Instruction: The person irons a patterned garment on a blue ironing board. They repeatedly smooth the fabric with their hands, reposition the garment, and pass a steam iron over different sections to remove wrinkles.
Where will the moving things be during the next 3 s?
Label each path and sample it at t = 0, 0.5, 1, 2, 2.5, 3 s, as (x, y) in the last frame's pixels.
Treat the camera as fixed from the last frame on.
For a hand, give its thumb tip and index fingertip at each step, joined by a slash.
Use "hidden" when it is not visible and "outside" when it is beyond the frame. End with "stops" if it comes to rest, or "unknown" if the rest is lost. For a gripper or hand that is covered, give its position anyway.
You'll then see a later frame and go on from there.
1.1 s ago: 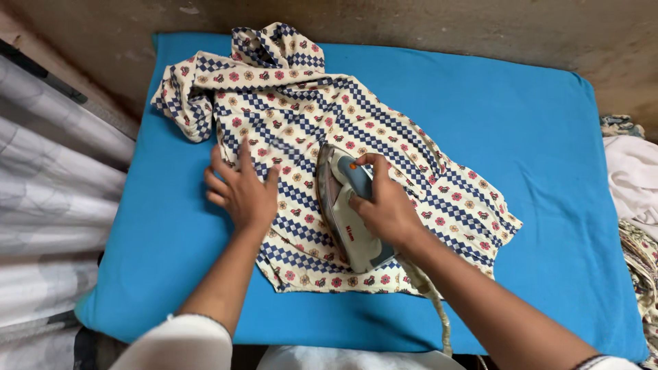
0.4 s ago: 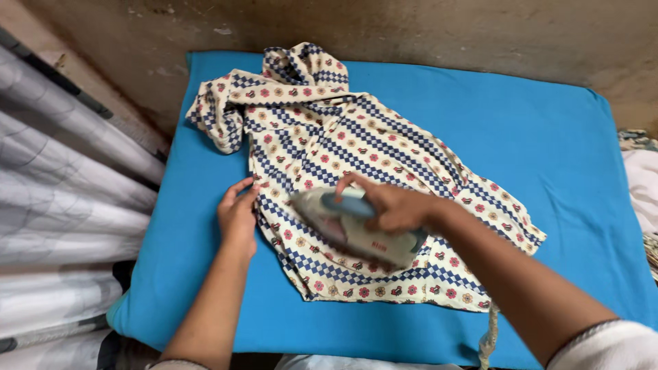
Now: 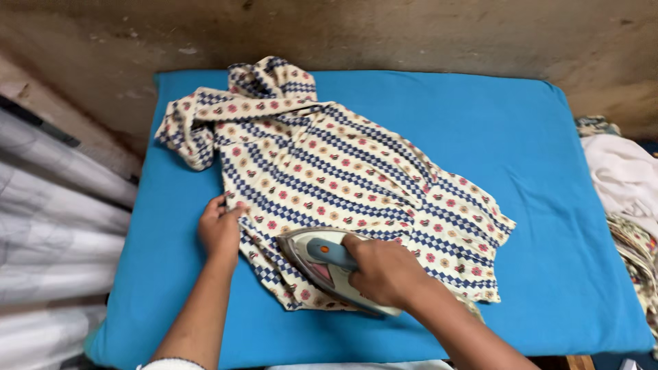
white and blue steam iron: (334, 267) (352, 256) (323, 196) (437, 256) (569, 163) (581, 205)
cream garment with navy checks and flowers: (331, 185) (331, 184) (326, 179) (322, 175) (356, 188) (355, 184)
left hand: (243, 205)/(233, 197) (281, 160)/(267, 125) (272, 129)/(268, 124) (284, 212)/(272, 187) (337, 243)/(311, 211) (343, 243)/(327, 223)
right hand: (355, 276)/(349, 251) (349, 247)/(353, 250) (322, 178)/(329, 182) (456, 232)/(455, 258) (578, 197)/(577, 196) (558, 247)/(568, 237)

